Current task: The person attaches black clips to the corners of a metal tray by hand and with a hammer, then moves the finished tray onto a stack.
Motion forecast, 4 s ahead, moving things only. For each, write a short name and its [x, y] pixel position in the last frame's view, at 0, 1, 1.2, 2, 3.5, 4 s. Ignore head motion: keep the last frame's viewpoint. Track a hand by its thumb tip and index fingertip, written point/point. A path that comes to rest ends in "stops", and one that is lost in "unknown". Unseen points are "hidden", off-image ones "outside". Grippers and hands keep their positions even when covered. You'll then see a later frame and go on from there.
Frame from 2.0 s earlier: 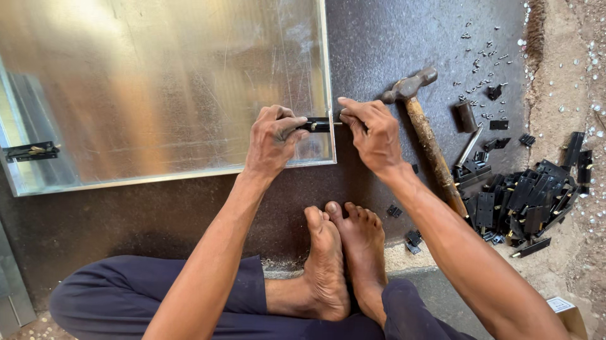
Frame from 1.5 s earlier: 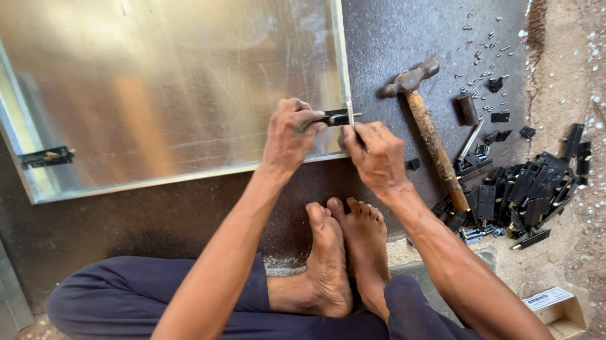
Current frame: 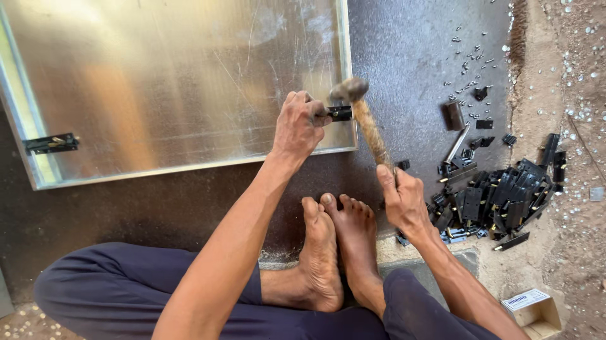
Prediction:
wooden-handled hammer: [372, 137] [461, 184] [419, 175] [433, 131] [416, 165] [424, 135]
black latch clip: [337, 113] [345, 112] [345, 112] [343, 109] [344, 111] [349, 109]
silver metal punch: [457, 144] [359, 74] [339, 84] [347, 98] [347, 96] [351, 94]
left hand: [328, 117]/[324, 114] [362, 87]/[361, 58] [347, 93]/[348, 81] [333, 102]/[348, 91] [342, 101]/[354, 87] [346, 95]/[352, 82]
right hand: [385, 171]/[391, 190] [454, 225]/[439, 240] [425, 215]/[418, 236] [429, 184]/[421, 193] [431, 208]/[422, 229] [430, 184]/[419, 196]

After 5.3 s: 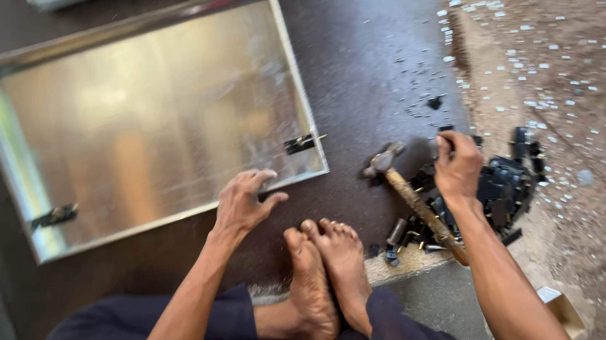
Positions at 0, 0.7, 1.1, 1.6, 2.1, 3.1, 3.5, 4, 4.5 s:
shiny metal tray: [156, 127] [160, 127] [162, 124] [162, 124] [162, 124] [162, 124] [162, 124] [162, 124] [136, 118]
wooden-handled hammer: [415, 200] [407, 193] [421, 192] [370, 164] [384, 162] [456, 128] [441, 114] [530, 160] [385, 174]
black latch clip: [300, 144] [310, 119] [312, 117] [312, 117] [312, 117] [312, 117] [312, 117] [312, 117] [300, 110]
left hand: [286, 191]/[274, 177] [293, 172]/[281, 163] [294, 173]/[286, 166] [299, 171]/[292, 164] [300, 172]/[293, 166] [294, 110]/[291, 107] [291, 110]/[290, 108] [292, 109]/[290, 107] [303, 111]/[286, 102]
right hand: [439, 139]/[442, 137] [366, 181]/[380, 160] [427, 223]/[445, 216] [370, 207]/[373, 219] [378, 211]/[382, 226] [397, 205]/[390, 212] [403, 194]/[392, 207] [407, 189]/[391, 196] [393, 200]/[406, 202]

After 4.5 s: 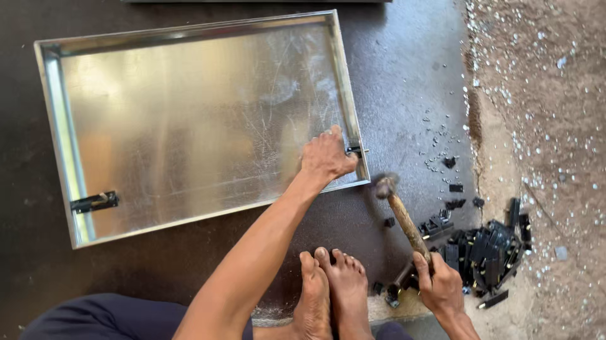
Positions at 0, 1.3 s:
shiny metal tray: [204, 127] outside
black latch clip: [352, 153] outside
left hand: [349, 153]/[332, 142] outside
right hand: [416, 252]/[426, 256] outside

